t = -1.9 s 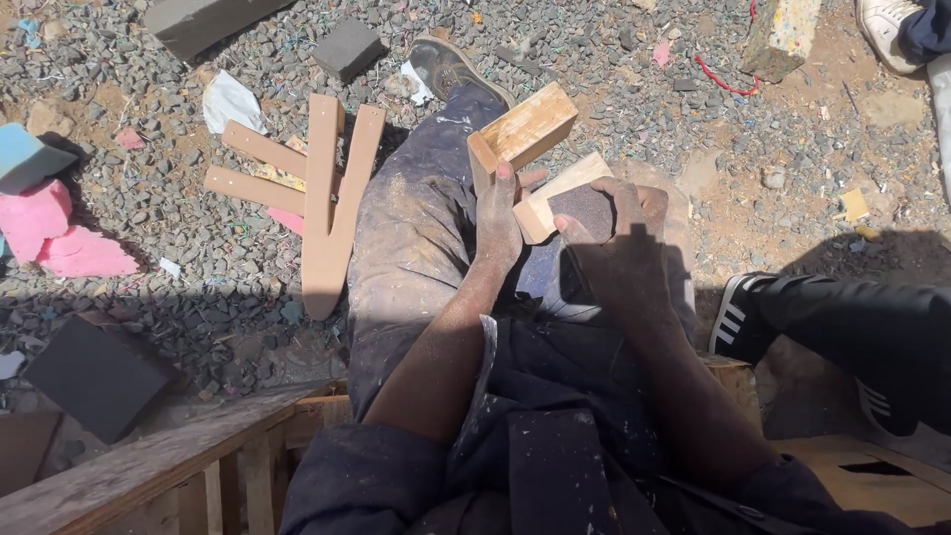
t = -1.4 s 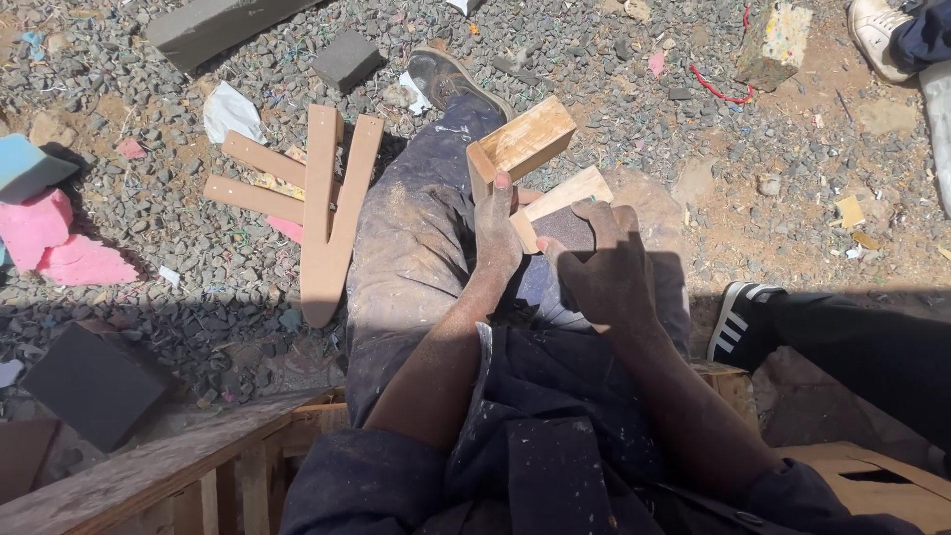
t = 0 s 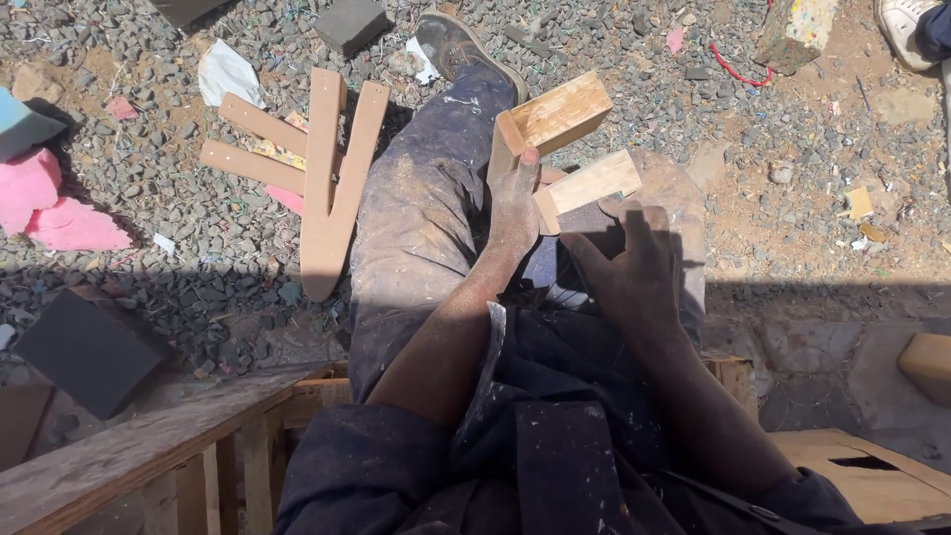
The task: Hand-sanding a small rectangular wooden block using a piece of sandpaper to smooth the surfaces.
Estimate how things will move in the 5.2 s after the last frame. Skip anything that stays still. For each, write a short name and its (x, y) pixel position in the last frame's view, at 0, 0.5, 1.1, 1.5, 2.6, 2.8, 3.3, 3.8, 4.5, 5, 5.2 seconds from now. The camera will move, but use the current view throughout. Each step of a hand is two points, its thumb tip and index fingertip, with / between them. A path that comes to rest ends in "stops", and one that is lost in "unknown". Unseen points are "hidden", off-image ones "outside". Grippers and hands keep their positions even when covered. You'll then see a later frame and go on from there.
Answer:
V-shaped wooden piece with two blocks: (576, 187) (563, 187) (529, 121) (530, 126) (566, 186) (541, 126) (545, 120) (550, 123) stops
dark folded sandpaper: (590, 224) (574, 221) (550, 192) (555, 209) (572, 221) (553, 182) (555, 170) (562, 181) (572, 210) (607, 186) (572, 207)
left hand: (529, 136)/(564, 160) (522, 142)/(542, 149) (514, 127)/(545, 154) (510, 138)/(543, 165) (525, 148)/(543, 142) (527, 145)/(537, 144) (538, 140)/(547, 153) (527, 141)/(552, 165) (534, 149)/(564, 176) (537, 155)/(546, 161) (543, 144)/(571, 173)
right hand: (563, 242)/(607, 215) (545, 236)/(587, 202) (524, 203)/(563, 171) (525, 222)/(567, 187) (547, 238)/(586, 201) (524, 189)/(565, 155) (523, 180)/(570, 146) (533, 190)/(579, 157) (543, 220)/(589, 188) (580, 194)/(623, 161) (547, 219)/(583, 186)

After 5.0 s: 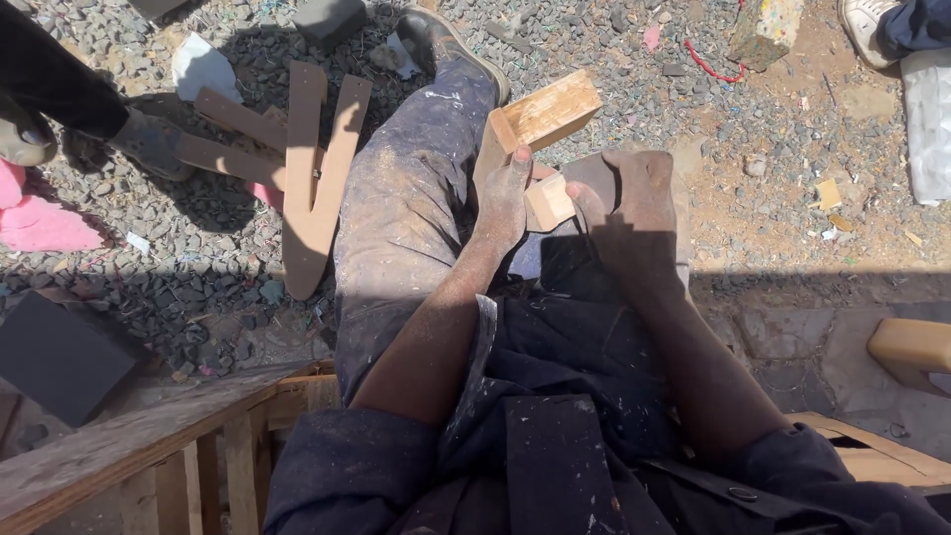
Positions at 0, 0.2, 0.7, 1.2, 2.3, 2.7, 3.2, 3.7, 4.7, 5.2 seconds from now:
V-shaped wooden piece with two blocks: (535, 122) (541, 117) (546, 124) (569, 198) (570, 208) (586, 199) (581, 207) (580, 205) (607, 186) (592, 150)
dark folded sandpaper: (591, 180) (557, 201) (571, 189) (613, 157) (600, 174) (632, 158) (612, 171) (634, 169) (705, 188) (616, 203)
left hand: (521, 150)/(530, 156) (527, 139)/(555, 168) (520, 151)/(570, 176) (512, 149)/(573, 168) (536, 156)/(554, 153) (531, 153)/(567, 168) (537, 150)/(569, 172) (546, 153)/(578, 173) (611, 213)/(588, 169) (592, 161)/(565, 139)
right hand: (565, 188)/(607, 155) (533, 214)/(568, 180) (564, 219)/(590, 169) (617, 198)/(624, 154) (620, 219)/(596, 178) (670, 187)/(640, 148) (651, 211)/(612, 174) (661, 217)/(621, 171) (716, 210)/(716, 168) (595, 232)/(616, 185)

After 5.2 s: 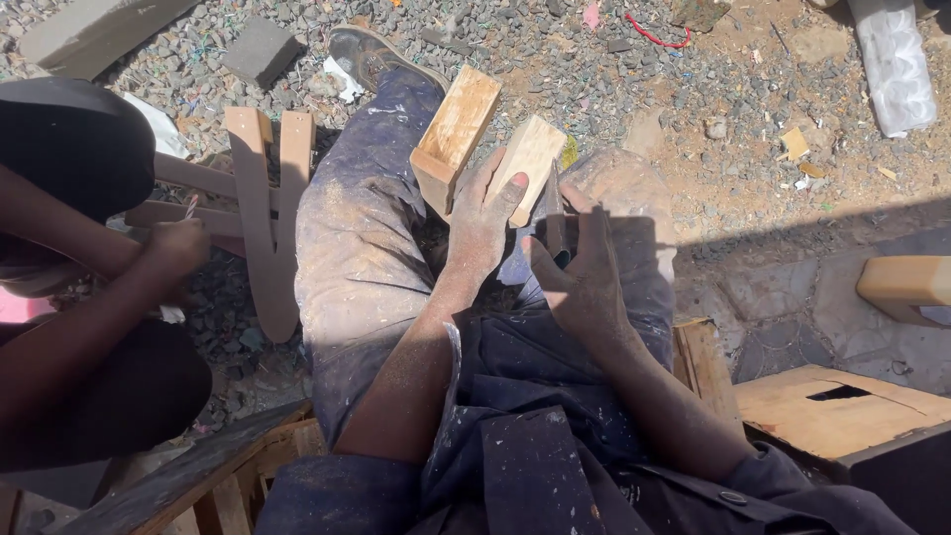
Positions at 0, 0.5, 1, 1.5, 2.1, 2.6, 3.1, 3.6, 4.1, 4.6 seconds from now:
V-shaped wooden piece with two blocks: (526, 160) (530, 149) (522, 148) (486, 167) (475, 171) (461, 171) (457, 174) (453, 181) (470, 191) (486, 184)
dark folded sandpaper: (553, 213) (559, 159) (555, 158) (548, 158) (525, 157) (510, 175) (507, 179) (509, 170) (518, 173) (522, 135)
left hand: (525, 173)/(501, 151) (517, 176)/(508, 148) (508, 174)/(498, 140) (462, 179)/(469, 145) (447, 180)/(457, 152) (425, 177)/(447, 150) (421, 178)/(443, 151) (413, 179)/(440, 157) (430, 188)/(461, 172) (450, 183)/(464, 162)
right hand: (539, 244)/(549, 196) (520, 149)/(577, 116) (541, 148)/(567, 123) (527, 150)/(543, 108) (526, 203)/(518, 118) (510, 204)/(501, 125) (504, 200)/(499, 136) (527, 189)/(493, 154) (534, 209)/(548, 201) (539, 170)/(501, 91)

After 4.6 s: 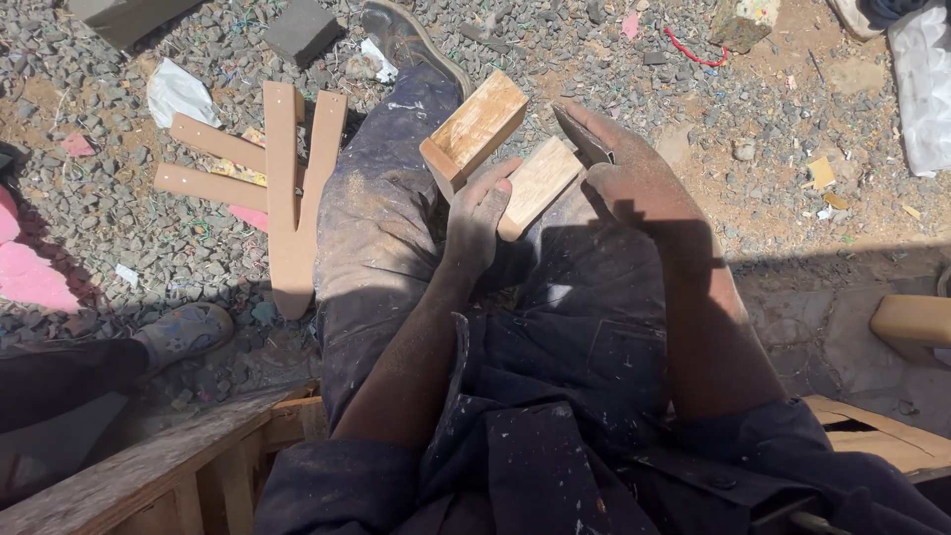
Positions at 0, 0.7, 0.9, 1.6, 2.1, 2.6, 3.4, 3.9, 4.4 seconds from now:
dark folded sandpaper: (581, 140) (580, 160) (582, 174) (574, 152) (583, 148) (579, 153) (545, 140) (551, 163) hidden
left hand: (502, 180)/(517, 161) (548, 204)/(546, 162) (547, 202)/(542, 159) (554, 202)/(544, 161) (549, 201)/(537, 161) (539, 197)/(535, 157) (536, 200)/(531, 164) (536, 192)/(528, 159) (522, 196)/(519, 161)
right hand: (594, 175)/(565, 95) (583, 198)/(575, 123) (554, 186)/(577, 137) (552, 173)/(570, 124) (573, 138)/(581, 142) (573, 106)/(558, 143) (526, 131)/(556, 121) (536, 115)/(544, 127) (543, 100)/(544, 123)

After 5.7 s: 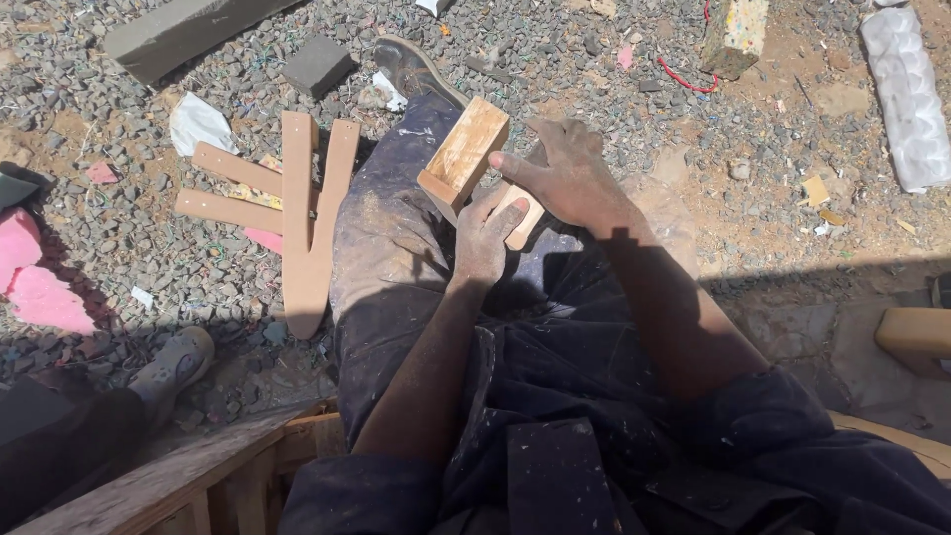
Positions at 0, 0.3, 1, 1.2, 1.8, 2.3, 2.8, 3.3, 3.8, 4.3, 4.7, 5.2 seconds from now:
V-shaped wooden piece with two blocks: (522, 214) (526, 186) (529, 195) (528, 197) (523, 208) (522, 200) (509, 204) (506, 214) (508, 201) (501, 211) stops
dark folded sandpaper: (535, 158) (564, 160) (578, 162) (562, 170) (550, 161) (548, 158) (543, 166) (539, 175) (562, 169) (544, 179) stops
left hand: (526, 201)/(527, 197) (526, 201)/(518, 164) (516, 206)/(516, 177) (513, 206)/(515, 179) (495, 193)/(521, 180) (493, 191)/(518, 175) (480, 194)/(514, 182) (471, 205)/(496, 192) stops
right hand: (486, 157)/(532, 126) (543, 103)/(528, 138) (561, 85)/(554, 115) (545, 102)/(530, 143) (513, 149)/(557, 122) (521, 144)/(547, 131) (500, 211)/(528, 157) (517, 174)/(543, 110) (549, 184)/(584, 111) (534, 188)/(569, 134) (535, 184)/(557, 144) (530, 187)/(551, 149)

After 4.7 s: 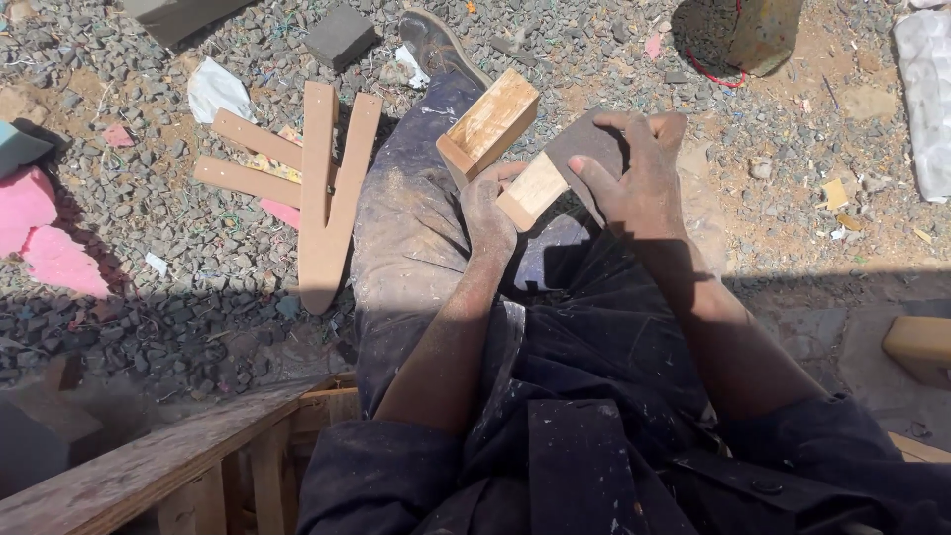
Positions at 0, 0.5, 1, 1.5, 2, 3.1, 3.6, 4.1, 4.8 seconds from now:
V-shaped wooden piece with two blocks: (532, 190) (530, 190) (542, 178) (534, 180) (534, 185) (528, 184) (517, 182) (531, 168) (532, 160)
dark folded sandpaper: (582, 150) (578, 151) (612, 128) (614, 138) (582, 138) (575, 148) (544, 186) (594, 142) (588, 161)
left hand: (493, 181)/(518, 165) (497, 182)/(521, 167) (496, 182)/(521, 169) (489, 182)/(514, 166) (489, 185)/(515, 173) (490, 180)/(516, 167) (488, 179)/(514, 165) (493, 178)/(517, 159) (483, 152)/(517, 146)
right hand: (570, 161)/(596, 121) (565, 164)/(589, 126) (598, 130)/(626, 103) (587, 168)/(620, 121) (577, 149)/(587, 130) (577, 154)/(586, 122) (540, 226)/(548, 180) (585, 179)/(613, 106) (563, 172)/(607, 132)

